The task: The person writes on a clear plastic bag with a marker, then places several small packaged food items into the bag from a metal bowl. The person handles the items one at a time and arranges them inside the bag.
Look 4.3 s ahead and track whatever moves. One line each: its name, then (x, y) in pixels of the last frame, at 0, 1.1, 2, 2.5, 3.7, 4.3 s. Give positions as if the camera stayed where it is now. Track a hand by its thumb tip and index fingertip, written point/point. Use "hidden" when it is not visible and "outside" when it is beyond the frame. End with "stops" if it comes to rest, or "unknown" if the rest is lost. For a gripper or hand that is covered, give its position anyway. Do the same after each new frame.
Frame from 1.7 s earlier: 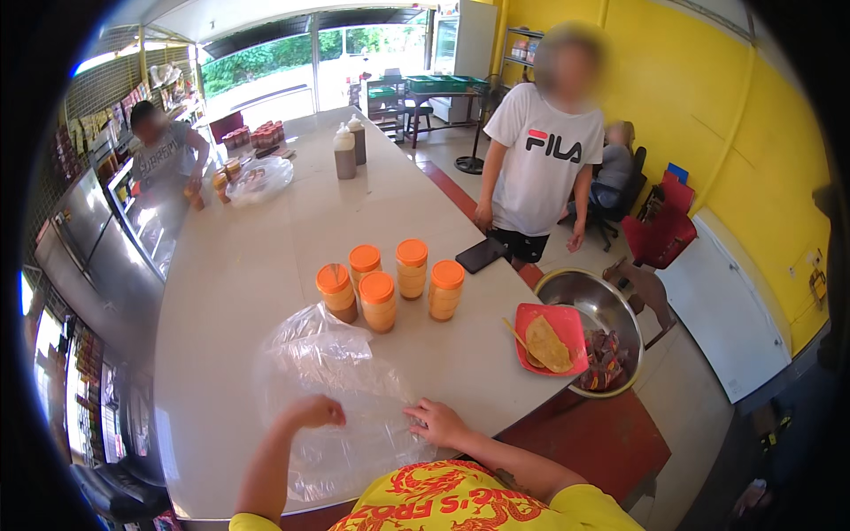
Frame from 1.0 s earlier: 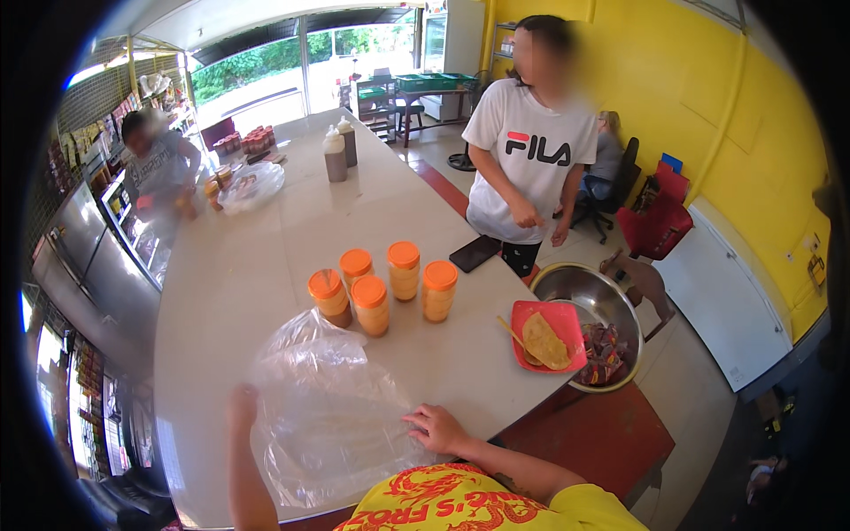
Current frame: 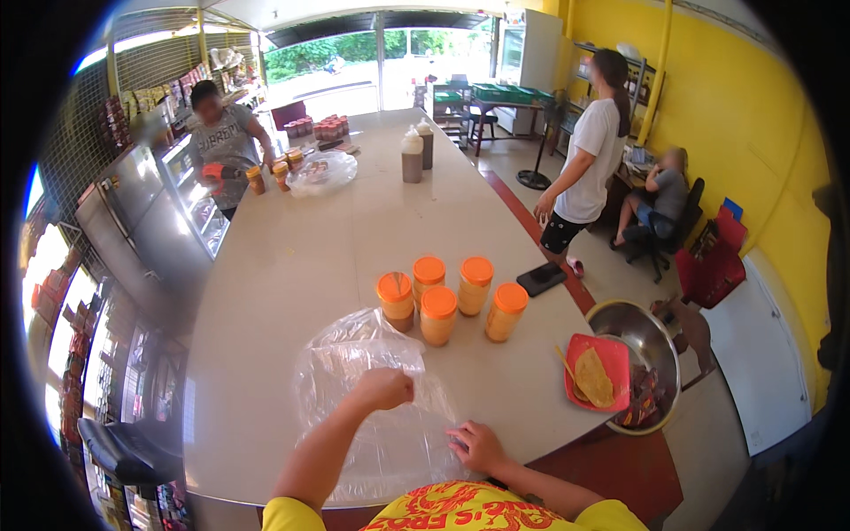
left hand: (408, 397)/(406, 397) (255, 403)/(253, 404) (261, 410)/(260, 409) stops
right hand: (452, 446)/(449, 434) (457, 440)/(455, 433) (459, 430)/(466, 414) (457, 436)/(460, 416) (456, 435)/(458, 419) (451, 436)/(453, 420)

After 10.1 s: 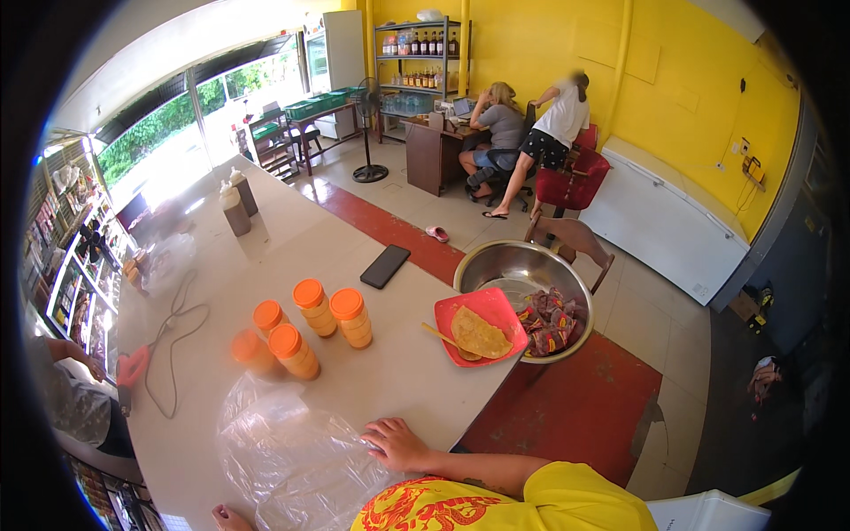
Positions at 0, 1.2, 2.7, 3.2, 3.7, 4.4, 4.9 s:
white marker with black end: hidden hidden (275, 467) (338, 485) (237, 504) (231, 447) (278, 486)
left hand: (225, 507)/(223, 506) (225, 504)/(222, 502) (283, 477)/(278, 466) (319, 499)/(324, 479) (253, 488)/(250, 478) (232, 459)/(229, 455) (282, 494)/(262, 485)

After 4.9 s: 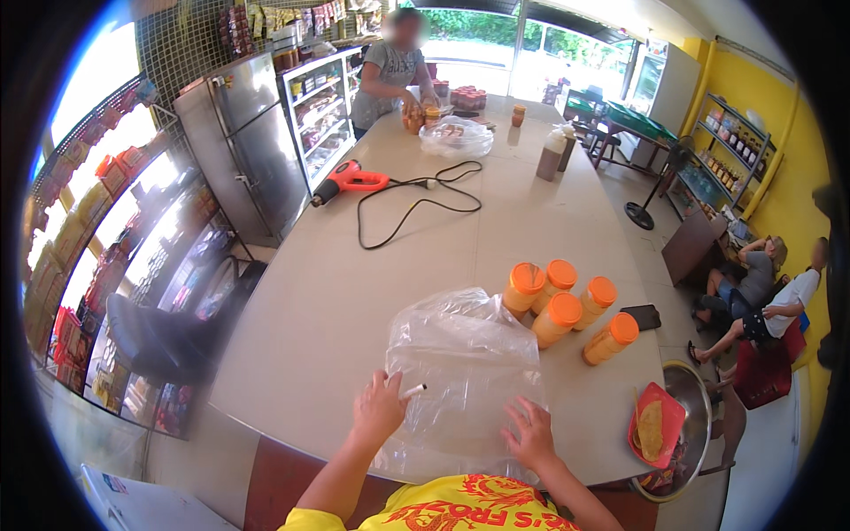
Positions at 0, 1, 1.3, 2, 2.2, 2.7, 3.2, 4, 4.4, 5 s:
clear plastic bag: (462, 382) (439, 385) (441, 384) (436, 391) (435, 392) (439, 381) stops
white marker with black end: (412, 392) (346, 409) (361, 412) (355, 429) (348, 432) (417, 462) (392, 457) (366, 397) (372, 396) (375, 397)
left hand: (406, 400)/(398, 377) (345, 426)/(335, 412) (357, 432)/(347, 406) (360, 440)/(350, 429) (356, 443)/(347, 431) (453, 455)/(460, 469) (381, 426)/(404, 446) (384, 381)/(376, 388) (386, 381)/(380, 386) (394, 381)/(386, 390)
right hand: (506, 433)/(511, 405) (493, 472)/(496, 437) (498, 475)/(502, 439) (500, 468)/(496, 432) (503, 473)/(500, 431) (457, 481)/(446, 490) (451, 480)/(449, 476) (507, 428)/(501, 419) stops

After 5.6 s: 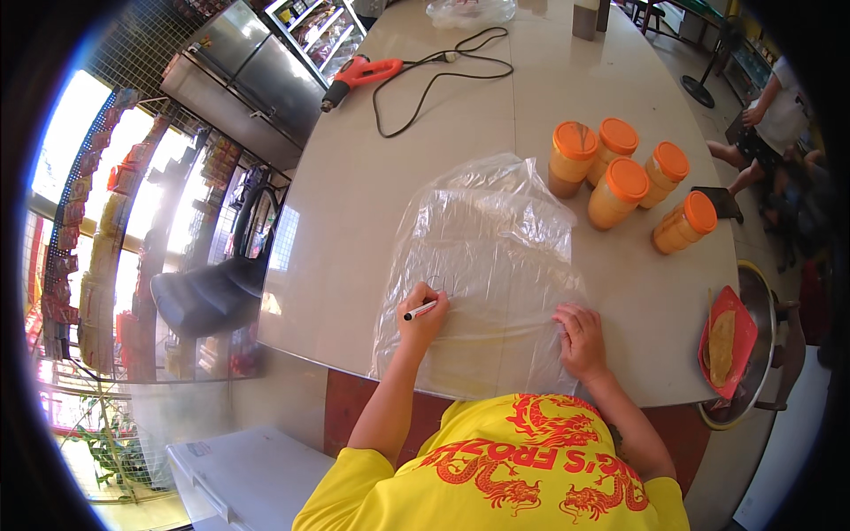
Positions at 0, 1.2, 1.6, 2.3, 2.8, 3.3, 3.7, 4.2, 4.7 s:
white marker with black end: (421, 309) (442, 301) (453, 307) (474, 310) (487, 316) (427, 319) (434, 328) (480, 320) (457, 320)
left hand: (443, 290)/(432, 296) (463, 285)/(454, 289) (475, 294)/(465, 298) (497, 298)/(487, 301) (509, 305)/(498, 307) (457, 304)/(448, 306) (462, 314)/(455, 310) (501, 311)/(494, 309) (482, 308)/(476, 309)
right hand: (567, 330)/(559, 317) (566, 330)/(559, 317) (565, 330)/(558, 317) (562, 331)/(557, 318) (563, 331)/(557, 318) (551, 333)/(544, 321) (536, 299)/(533, 283) (538, 303)/(535, 289) (539, 303)/(537, 292)

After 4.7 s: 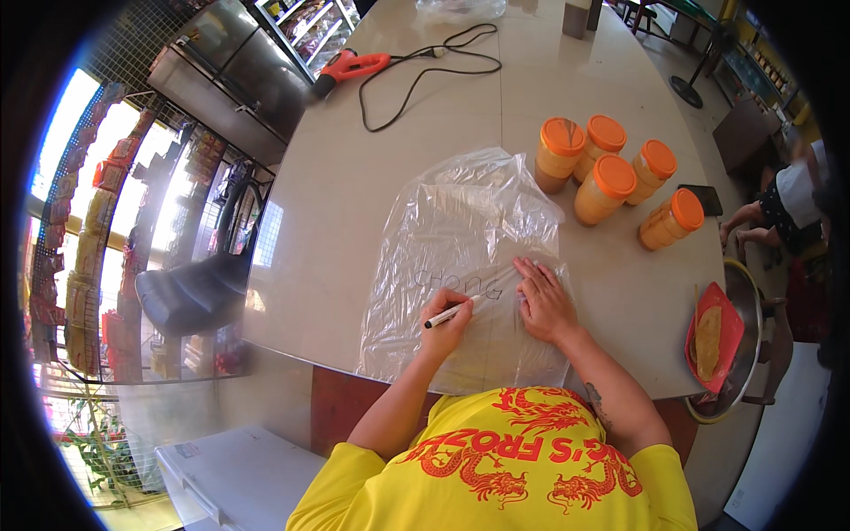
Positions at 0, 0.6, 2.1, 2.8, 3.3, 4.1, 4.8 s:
white marker with black end: (444, 316) (370, 345) (393, 331) (387, 326) (382, 325) (381, 325) (359, 322)
left hand: (468, 303)/(463, 305) (389, 328)/(387, 331) (410, 315)/(406, 310) (401, 316)/(401, 317) (399, 314)/(397, 314) (398, 312)/(399, 312) (370, 303)/(371, 304)
right hand: (526, 298)/(523, 287) (532, 306)/(529, 297) (580, 324)/(579, 320) (566, 336)/(567, 322) (547, 342)/(540, 326) stops

